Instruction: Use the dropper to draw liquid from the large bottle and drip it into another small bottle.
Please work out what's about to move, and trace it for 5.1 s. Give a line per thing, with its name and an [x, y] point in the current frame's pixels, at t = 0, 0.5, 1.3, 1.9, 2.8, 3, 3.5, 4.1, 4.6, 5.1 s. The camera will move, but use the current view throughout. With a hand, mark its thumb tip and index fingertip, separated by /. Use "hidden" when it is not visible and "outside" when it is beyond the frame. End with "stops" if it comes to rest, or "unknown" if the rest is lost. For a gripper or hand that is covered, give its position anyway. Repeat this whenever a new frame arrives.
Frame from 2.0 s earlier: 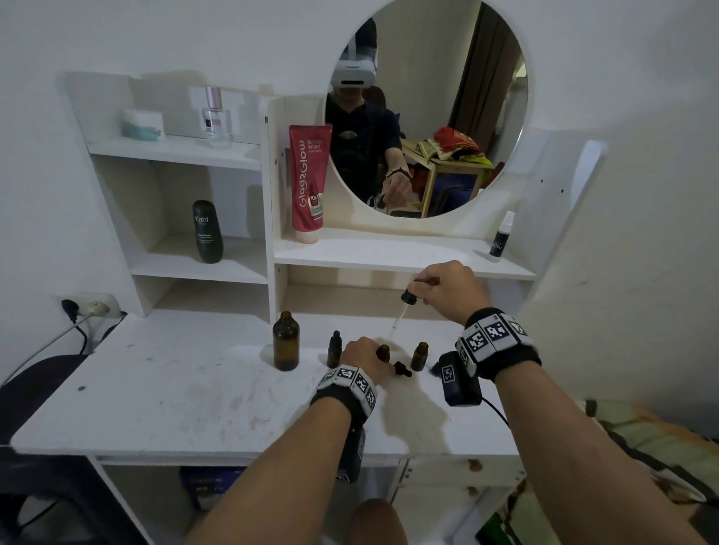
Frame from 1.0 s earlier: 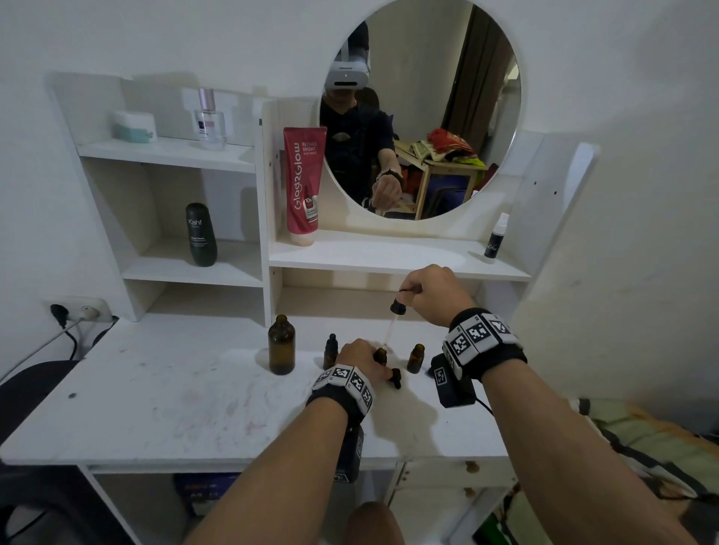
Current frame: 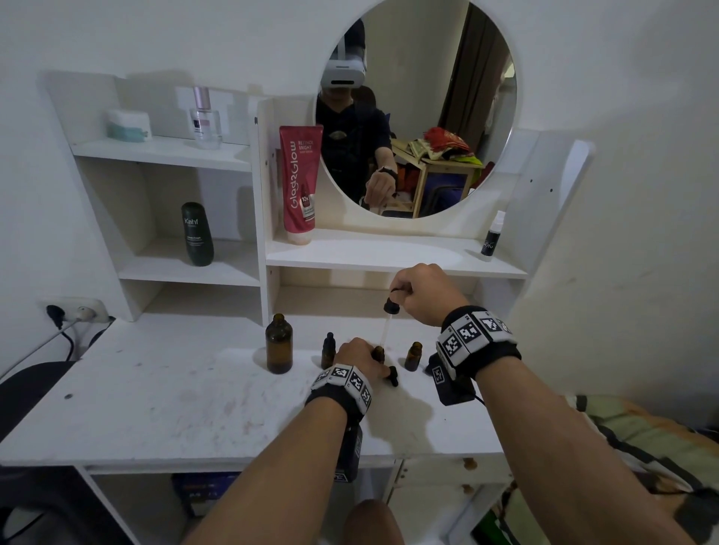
large glass dropper with black bulb: [391, 309] [392, 307] [396, 293] [321, 269] [276, 313] [276, 317] [277, 319] [276, 320] [275, 321] [282, 282]
left hand: [388, 368]/[379, 364] [390, 367]/[380, 364] [388, 369]/[377, 367] [344, 393]/[318, 389] [279, 353]/[275, 343] [281, 355]/[276, 346] [284, 357]/[275, 344] stops
right hand: [399, 292]/[393, 298] [399, 290]/[393, 295] [408, 275]/[400, 279] [330, 250]/[325, 253] [284, 301]/[280, 308] [279, 308]/[277, 314] [284, 306]/[282, 311] [278, 308]/[279, 311] [282, 308]/[279, 312] [289, 266]/[280, 268]

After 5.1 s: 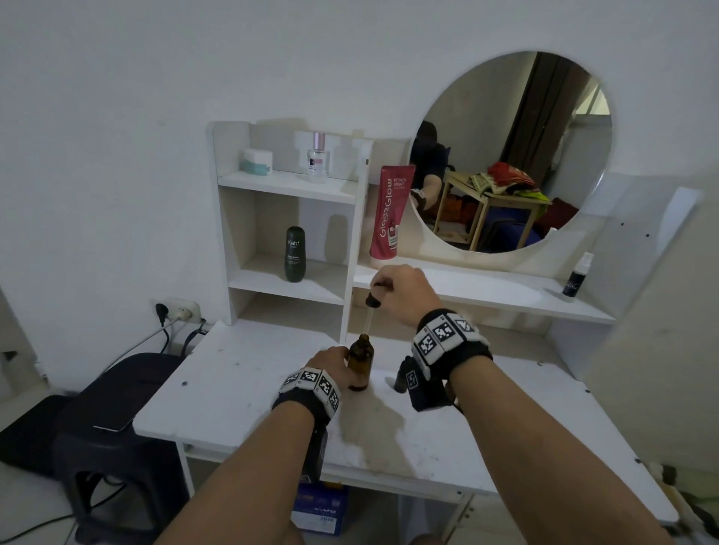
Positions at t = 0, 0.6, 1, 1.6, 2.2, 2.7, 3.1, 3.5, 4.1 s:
large glass dropper with black bulb: [373, 303] [475, 300] [487, 331] [480, 336] [480, 335] [478, 333] [475, 339] stops
left hand: [362, 377]/[350, 363] [463, 404]/[435, 401] [459, 392]/[446, 389] [452, 393]/[443, 396] [455, 395]/[445, 397] stops
right hand: [381, 290]/[372, 291] [484, 283]/[479, 287] [498, 313]/[489, 316] [489, 320]/[482, 324] [493, 319]/[483, 325] [488, 318]/[480, 322] [491, 326]/[479, 332] stops

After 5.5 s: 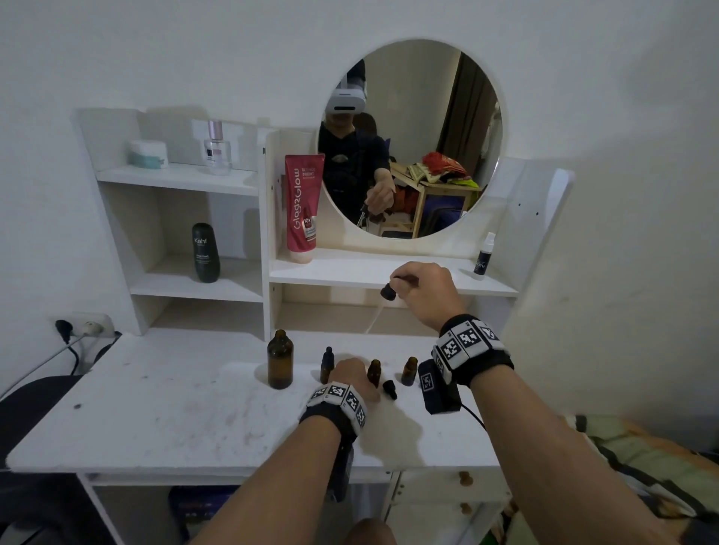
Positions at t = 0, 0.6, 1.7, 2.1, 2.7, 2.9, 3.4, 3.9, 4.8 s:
large glass dropper with black bulb: [386, 296] [295, 281] [279, 334] [279, 334] [279, 334] [280, 333] [279, 329] [325, 270] [398, 315]
left hand: [373, 387]/[359, 383] [295, 387]/[274, 384] [285, 371]/[277, 362] [284, 374]/[278, 363] [282, 373]/[276, 363] [284, 371]/[277, 362] [283, 369]/[277, 361] [286, 389]/[265, 377] [379, 377]/[370, 371]
right hand: [396, 280]/[391, 280] [300, 263]/[300, 260] [276, 326]/[280, 327] [279, 324]/[281, 326] [277, 324]/[282, 327] [285, 322]/[284, 326] [282, 317]/[281, 323] [329, 255]/[326, 258] [402, 300]/[400, 303]

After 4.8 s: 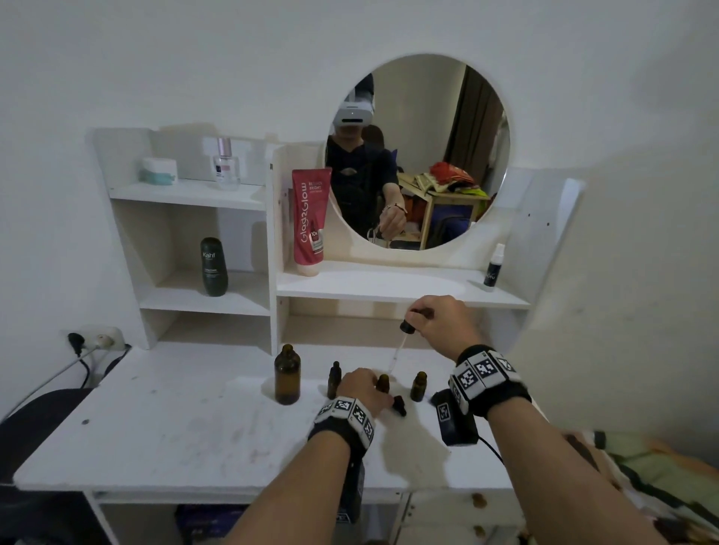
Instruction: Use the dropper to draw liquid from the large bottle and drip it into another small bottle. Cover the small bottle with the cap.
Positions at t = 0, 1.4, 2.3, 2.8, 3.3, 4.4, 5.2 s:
large glass dropper with black bulb: [406, 329] [394, 335] [394, 337] [394, 339] [379, 308] [288, 340] [287, 345]
left hand: [387, 393]/[378, 387] [382, 390]/[375, 396] [382, 391]/[376, 394] [382, 392]/[373, 392] [387, 404]/[370, 396] [305, 383]/[288, 366] [378, 417]/[357, 417]
right hand: [410, 314]/[408, 316] [397, 319]/[395, 327] [405, 319]/[396, 327] [406, 324]/[400, 336] [385, 293]/[380, 293] [287, 329]/[289, 331] [392, 373]/[397, 372]

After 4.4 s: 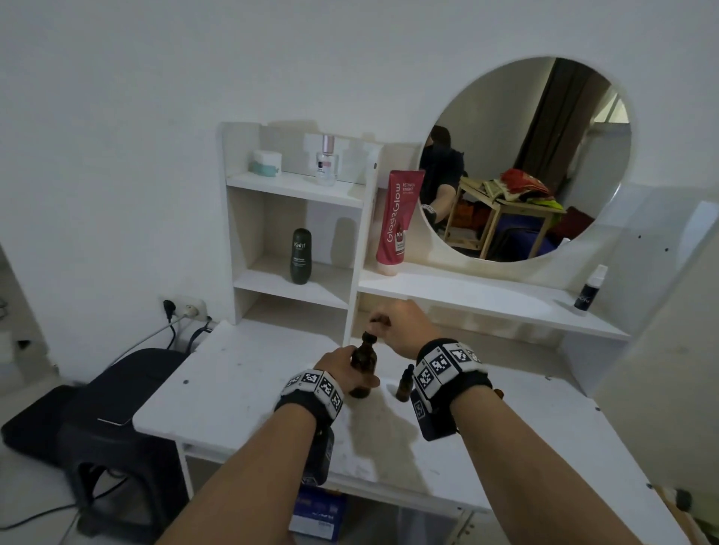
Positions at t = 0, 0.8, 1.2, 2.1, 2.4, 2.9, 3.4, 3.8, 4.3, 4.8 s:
small black dropper cap: [471, 419] [471, 419] [472, 405] [475, 371] [461, 379] [454, 392] stops
left hand: [379, 381]/[361, 361] [457, 429]/[431, 424] [467, 418]/[451, 403] [452, 392]/[443, 404] [450, 391]/[443, 403] [449, 401]/[443, 405] [452, 397]/[447, 411] [450, 399]/[447, 409] [447, 400]/[450, 409] [449, 402]/[446, 414]
right hand: [370, 325]/[371, 328] [469, 386]/[474, 386] [467, 417]/[474, 408] [483, 361]/[474, 371] [468, 372]/[455, 372] [448, 380]/[462, 380] [455, 385]/[456, 382] [459, 389]/[455, 381] [449, 386]/[462, 382] [447, 388]/[465, 383]

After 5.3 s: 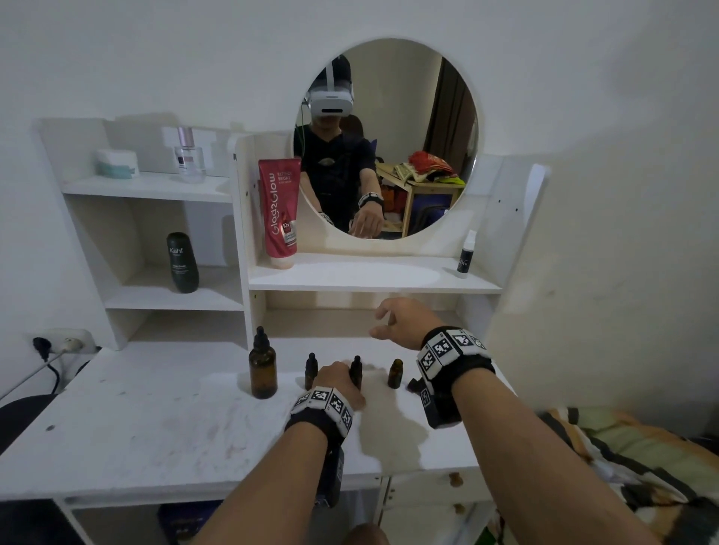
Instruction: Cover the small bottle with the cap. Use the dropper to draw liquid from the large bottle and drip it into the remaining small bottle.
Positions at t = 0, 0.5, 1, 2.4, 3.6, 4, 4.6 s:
large glass dropper with black bulb: [261, 339] [261, 339] [263, 342] [266, 335] [267, 334] [268, 287] [386, 284]
left hand: [354, 392]/[350, 390] [311, 403]/[292, 405] [271, 385]/[261, 374] [271, 376]/[263, 365] [270, 375]/[262, 366] [272, 378]/[263, 368] [363, 407]/[345, 405]
right hand: [370, 331]/[377, 319] [294, 335]/[302, 322] [257, 336]/[264, 327] [260, 327]/[264, 328] [266, 326]/[263, 326] [263, 270]/[264, 271] [390, 268]/[389, 272]

